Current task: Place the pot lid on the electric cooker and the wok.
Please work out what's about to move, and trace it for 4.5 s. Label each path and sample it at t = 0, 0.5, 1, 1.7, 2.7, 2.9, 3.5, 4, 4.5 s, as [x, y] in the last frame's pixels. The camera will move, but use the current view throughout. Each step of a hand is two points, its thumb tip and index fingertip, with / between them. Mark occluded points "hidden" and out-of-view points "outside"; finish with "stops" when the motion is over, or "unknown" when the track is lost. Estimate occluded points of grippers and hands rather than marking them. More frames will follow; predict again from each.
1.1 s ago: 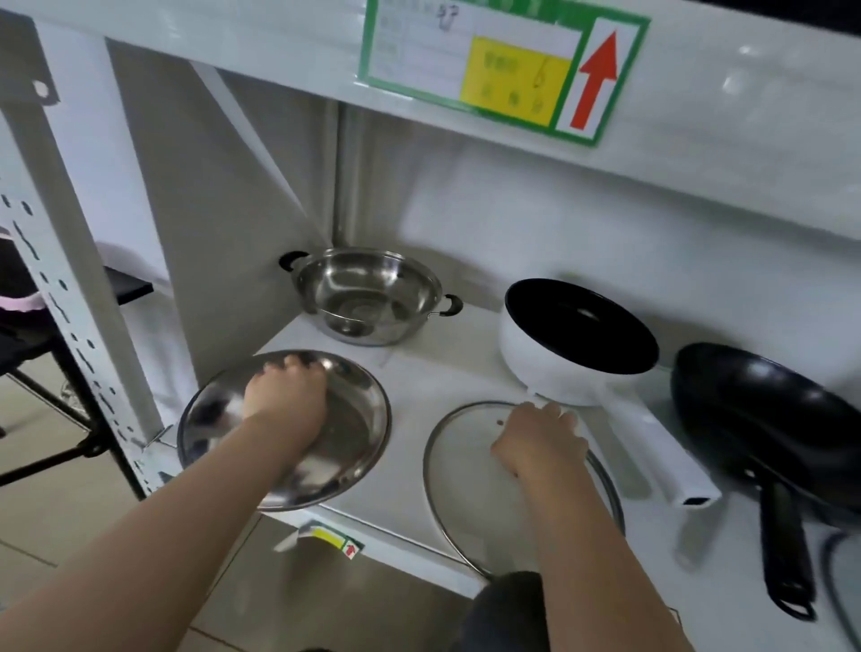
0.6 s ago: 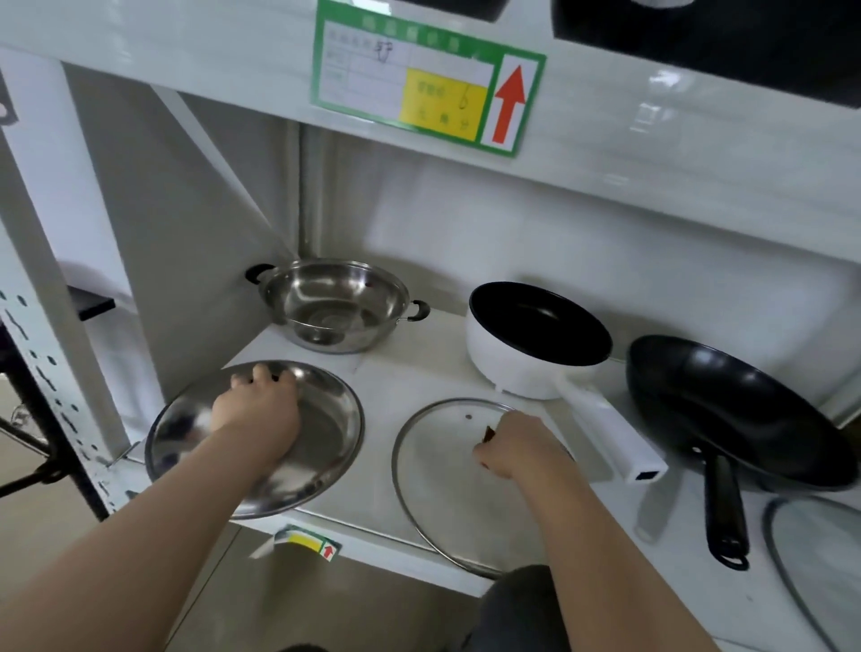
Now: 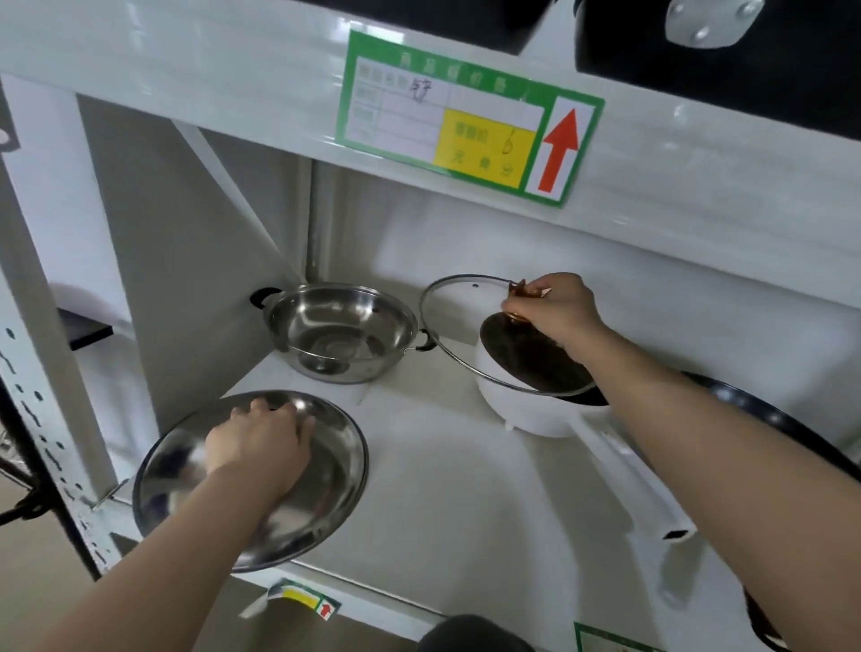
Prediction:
stainless steel lid with black knob: [252, 477] [256, 472] [256, 471] [309, 332] [347, 317] [348, 318] [352, 320] [488, 336] [488, 336]
glass lid with gold crown knob: [511, 336] [548, 353] [551, 355] [551, 357] [553, 358] stops
left hand: [309, 408]/[292, 410] [298, 407]/[293, 412] [290, 414]/[294, 410] [326, 282]/[323, 272] [357, 285]/[348, 282] [365, 287]/[352, 280] [387, 297]/[369, 282] [558, 377]/[554, 347] [798, 545]/[764, 501]
right hand: [507, 303]/[519, 303] [538, 321]/[552, 329] [550, 328]/[561, 337] [544, 329]/[563, 327] [546, 331]/[561, 324] [545, 331]/[561, 323] [548, 335]/[561, 328] [608, 373]/[611, 359] [776, 465]/[769, 459]

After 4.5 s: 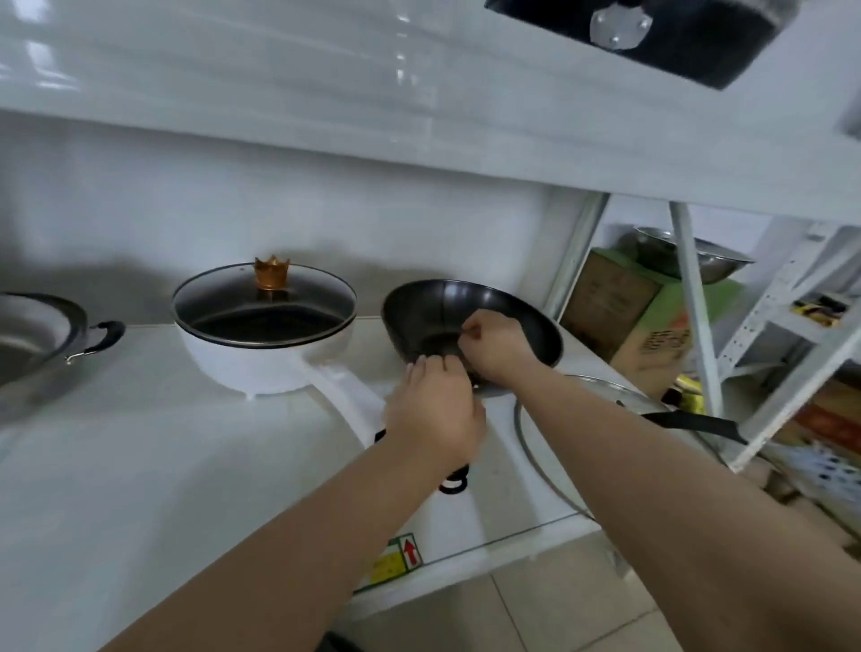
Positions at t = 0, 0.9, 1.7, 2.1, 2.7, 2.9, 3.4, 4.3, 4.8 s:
large glass lid with black handle: [612, 437] [621, 467] [640, 416] [498, 336] [440, 314] [453, 324] stops
left hand: [472, 395]/[452, 370] [460, 434]/[466, 383] [455, 432]/[460, 364] [438, 431]/[447, 380] [463, 408]/[461, 374] [453, 404]/[457, 362] [446, 408]/[451, 361] [442, 417]/[452, 356] [462, 402]/[455, 392]
right hand: [464, 335]/[464, 332] [666, 440]/[651, 422] [724, 412]/[706, 376] [537, 298]/[533, 297] [461, 332]/[456, 355] [499, 295]/[493, 290] [500, 302]/[497, 297] [499, 299]/[497, 297] [480, 306]/[489, 287]

